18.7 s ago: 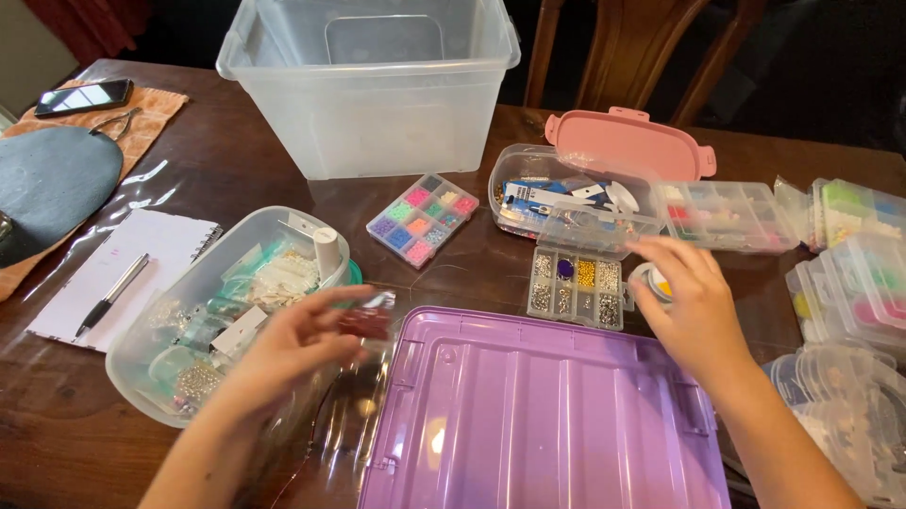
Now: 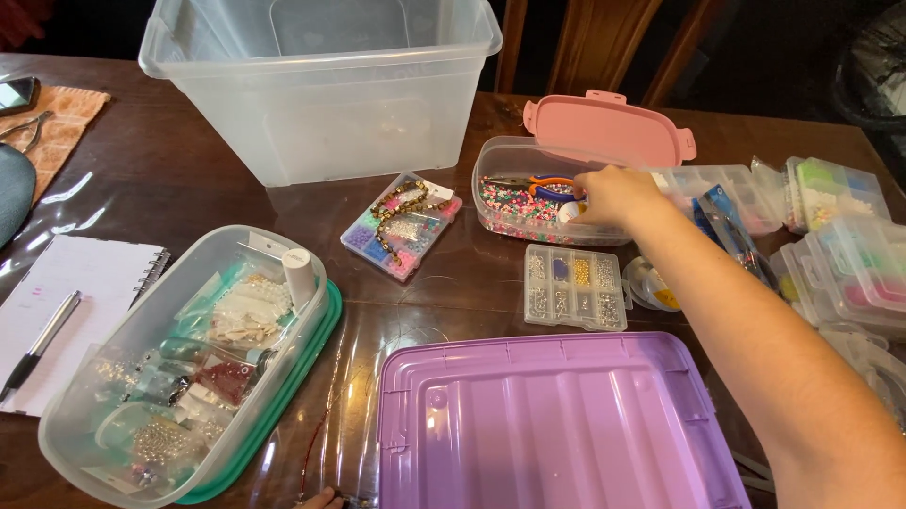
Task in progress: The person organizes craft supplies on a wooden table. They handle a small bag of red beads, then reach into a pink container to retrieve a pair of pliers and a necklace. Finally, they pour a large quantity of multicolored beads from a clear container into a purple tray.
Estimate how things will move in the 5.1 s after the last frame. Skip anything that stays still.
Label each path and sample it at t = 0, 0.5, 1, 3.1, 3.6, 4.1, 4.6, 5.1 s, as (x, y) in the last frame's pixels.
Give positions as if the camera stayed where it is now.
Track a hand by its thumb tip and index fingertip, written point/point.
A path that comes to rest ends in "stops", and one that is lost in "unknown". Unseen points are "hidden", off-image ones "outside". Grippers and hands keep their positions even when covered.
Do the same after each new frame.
orange and blue pliers: (541, 187) (541, 187) (541, 187) (455, 243) (461, 268) stops
clear tub of multicolored beads: (545, 195) (545, 195) (545, 195) (545, 195) (564, 189) (575, 153) (578, 418) (559, 487)
yellow-labeled thread spool: (572, 211) (588, 206) (597, 201) (656, 254) stops
right hand: (569, 223)/(578, 198) (580, 228)/(579, 196) (594, 223)/(588, 188) (481, 266)/(489, 259) (527, 243)/(528, 224) (584, 210)/(581, 209) outside/(584, 508) outside

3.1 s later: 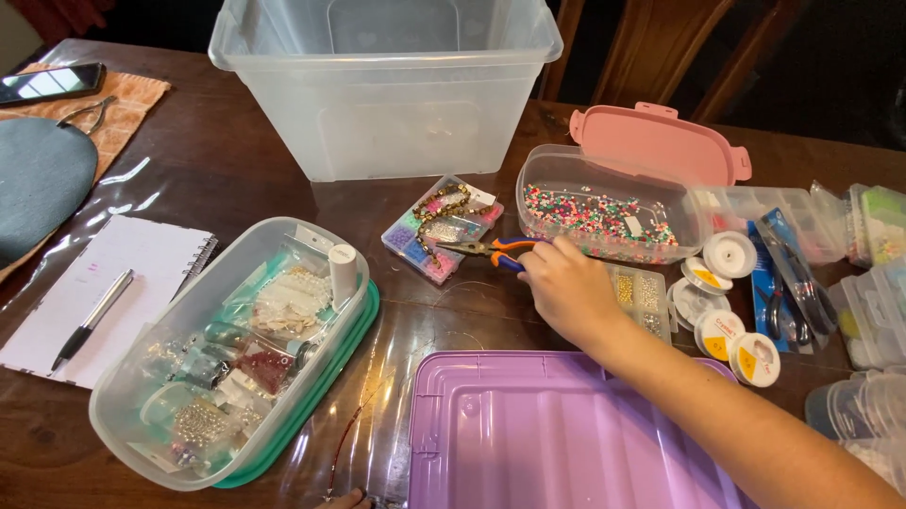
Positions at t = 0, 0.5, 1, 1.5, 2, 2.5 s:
orange and blue pliers: (495, 250) (499, 276) stops
clear tub of multicolored beads: (609, 206) (616, 204) (629, 168) (619, 445) outside outside
right hand: (521, 276)/(530, 270) (569, 256)/(572, 237) (632, 227)/(628, 226) outside outside (727, 392)/(724, 399)

